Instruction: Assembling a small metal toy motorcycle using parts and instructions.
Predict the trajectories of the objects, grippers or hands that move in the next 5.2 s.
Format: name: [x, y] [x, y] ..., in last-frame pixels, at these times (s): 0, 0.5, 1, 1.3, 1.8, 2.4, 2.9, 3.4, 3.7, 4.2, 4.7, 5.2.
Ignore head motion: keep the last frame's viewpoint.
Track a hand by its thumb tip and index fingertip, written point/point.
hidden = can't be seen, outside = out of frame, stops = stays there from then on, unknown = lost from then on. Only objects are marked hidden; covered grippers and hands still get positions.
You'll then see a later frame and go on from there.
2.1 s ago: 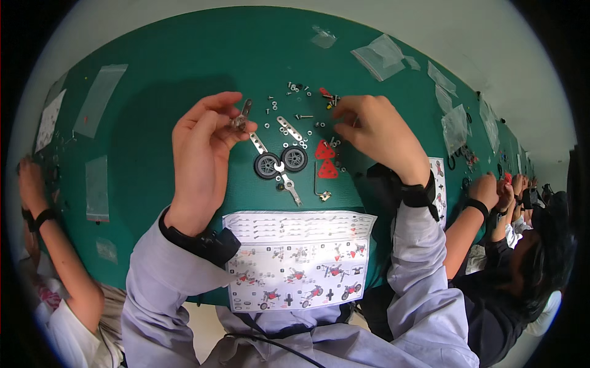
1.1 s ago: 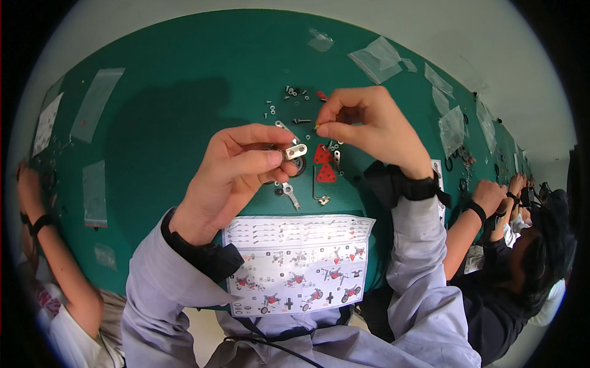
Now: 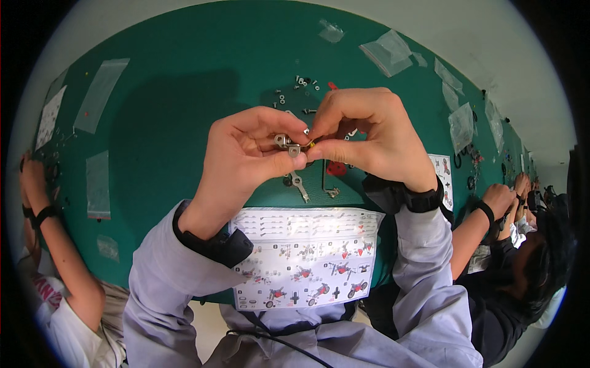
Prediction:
metal bracket subassembly with screws: [289, 145] [290, 145] [305, 132] [307, 136] [305, 128] [297, 120] [320, 113] [339, 126] [352, 134] [355, 162] [343, 165] [332, 172]
short metal strip with yellow cap: [311, 144] [303, 143] [321, 130] [318, 126] [319, 119] [310, 110] [336, 101] [354, 115] [370, 121] [372, 149] [357, 151] [345, 158]
long metal frame subassembly with yellow cap: hidden hidden hidden hidden hidden hidden [216, 182] [221, 177] [263, 158] [292, 179] [297, 146] [293, 156]
left hand: [300, 160]/[300, 129] [296, 154]/[293, 125] [305, 151]/[304, 127] [309, 159]/[311, 133] [302, 143]/[303, 121] [290, 134]/[290, 110] [226, 91]/[244, 81] [223, 175]/[214, 156] [261, 166]/[269, 153] [300, 200]/[311, 150] [291, 141]/[283, 105] [290, 152]/[295, 130]
right hand: [313, 155]/[322, 138] [306, 153]/[316, 145] [325, 140]/[324, 128] [326, 135]/[327, 126] [323, 131]/[322, 117] [300, 135]/[297, 107] [321, 134]/[325, 124] [337, 143]/[343, 137] [351, 148]/[355, 138] [353, 181]/[360, 167] [345, 182]/[354, 170] [334, 189]/[341, 174]

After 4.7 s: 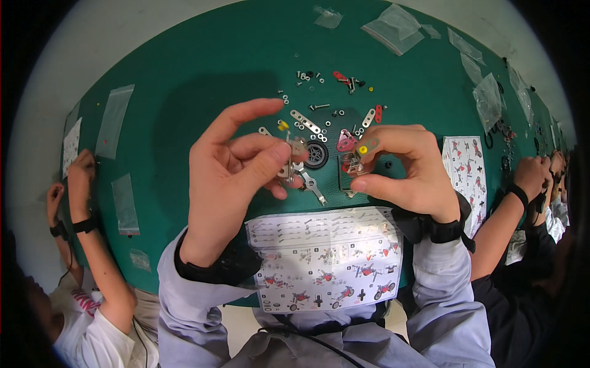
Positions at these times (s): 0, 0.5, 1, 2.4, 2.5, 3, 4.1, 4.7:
metal bracket subassembly with screws: [353, 165] [341, 174] [340, 175] [332, 176] [332, 175] [329, 176] [327, 175] [331, 166]
short metal strip with yellow cap: [365, 148] [353, 157] [352, 161] [347, 172] [346, 172] [336, 173] [335, 171] [321, 159]
long metal frame subassembly with yellow cap: [290, 155] [288, 166] [295, 174] [310, 177] [311, 178] [306, 179] [306, 178] [300, 173]
left hand: [286, 149]/[277, 109] [286, 161]/[293, 135] [294, 196]/[287, 154] [317, 191]/[319, 163] [318, 191]/[320, 164] [319, 189]/[319, 165] [317, 187]/[312, 165] [315, 179]/[310, 163]
right hand: [356, 184]/[366, 168] [346, 192]/[352, 175] [342, 195]/[349, 177] [345, 179]/[341, 168] [348, 181]/[343, 168] [347, 178]/[339, 165] [347, 179]/[341, 166] [342, 172]/[341, 156]

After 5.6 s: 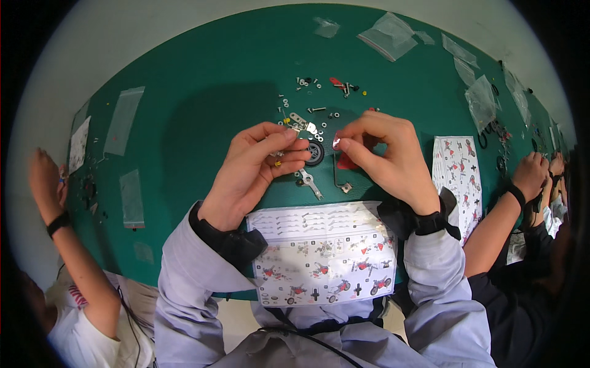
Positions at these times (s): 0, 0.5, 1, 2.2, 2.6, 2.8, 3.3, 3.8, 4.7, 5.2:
metal bracket subassembly with screws: [309, 129] [312, 149] [317, 167] [322, 172] [335, 173] [335, 171] [332, 170] [330, 169] [335, 172] [337, 169]
short metal strip with yellow cap: [293, 119] [290, 133] [295, 146] [305, 152] [320, 152] [319, 150] [315, 148] [313, 148] [320, 152] [327, 148]
long metal frame subassembly with yellow cap: [287, 147] [293, 157] [299, 167] [306, 171] [320, 168] [317, 166] [314, 165] [313, 165] [319, 167] [323, 163]
left hand: [288, 131]/[292, 132] [290, 152]/[290, 144] [294, 171]/[295, 160] [300, 172]/[304, 157] [315, 173]/[311, 164] [313, 172]/[307, 162] [311, 170]/[312, 163] [312, 167]/[316, 160] [314, 170]/[311, 163] [320, 168]/[319, 163]
right hand: [348, 143]/[350, 140] [344, 187]/[344, 174] [361, 199]/[364, 179] [376, 204]/[385, 187] [549, 153]/[541, 150] [530, 204]/[514, 196] outside/[403, 355] unknown

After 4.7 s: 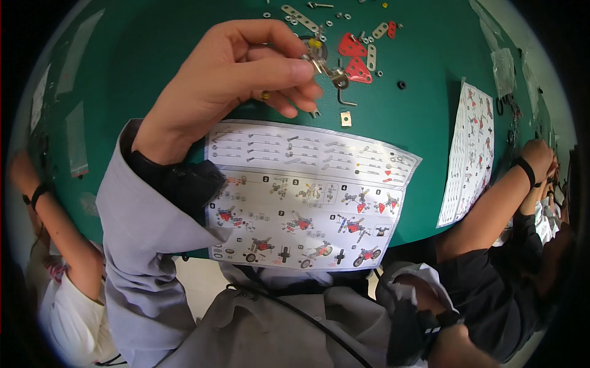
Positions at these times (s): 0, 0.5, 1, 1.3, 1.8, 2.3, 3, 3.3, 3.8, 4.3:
metal bracket subassembly with screws: [336, 76] [341, 71] [344, 44] [330, 78] [331, 63] hidden hidden hidden hidden hidden
short metal strip with yellow cap: [316, 44] [328, 39] [323, 3] [341, 46] hidden hidden hidden hidden hidden hidden
long metal frame subassembly with yellow cap: [311, 66] [318, 60] [307, 31] [313, 58] [316, 64] [316, 70] [307, 76] [307, 78] [312, 75] [307, 74]
left hand: [304, 67]/[299, 62] [314, 64]/[312, 63] [298, 36]/[301, 31] [311, 65]/[311, 57] [314, 76]/[311, 68] [316, 86]/[319, 71] [304, 86]/[313, 80] [305, 88]/[313, 82] [310, 90]/[314, 82] [300, 81]/[308, 80]

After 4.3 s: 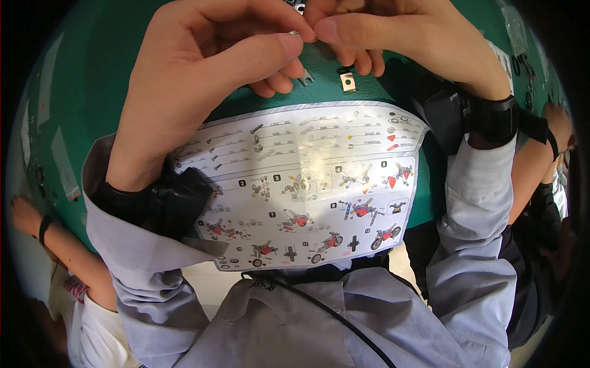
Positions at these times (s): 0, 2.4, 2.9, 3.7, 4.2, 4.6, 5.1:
long metal frame subassembly with yellow cap: [293, 34] [274, 39] [276, 40] [277, 36] [280, 37] [279, 36] [274, 35]
right hand: [327, 31]/[326, 47] [314, 35]/[330, 60] [325, 36]/[340, 64] [324, 34]/[334, 59] [324, 36]/[330, 60] [318, 33]/[330, 60] [309, 28]/[338, 59]

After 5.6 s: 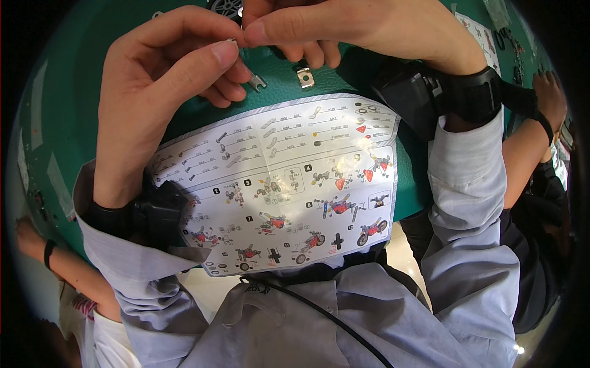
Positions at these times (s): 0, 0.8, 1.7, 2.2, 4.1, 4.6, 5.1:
long metal frame subassembly with yellow cap: [231, 40] [232, 42] [229, 42] [239, 40] [245, 33] [235, 35] [241, 43]
right hand: [256, 34]/[292, 52] [257, 40]/[291, 55] [261, 40]/[288, 53] [267, 38]/[293, 54] [268, 19]/[301, 48] [259, 29]/[300, 51] [255, 32]/[304, 56]

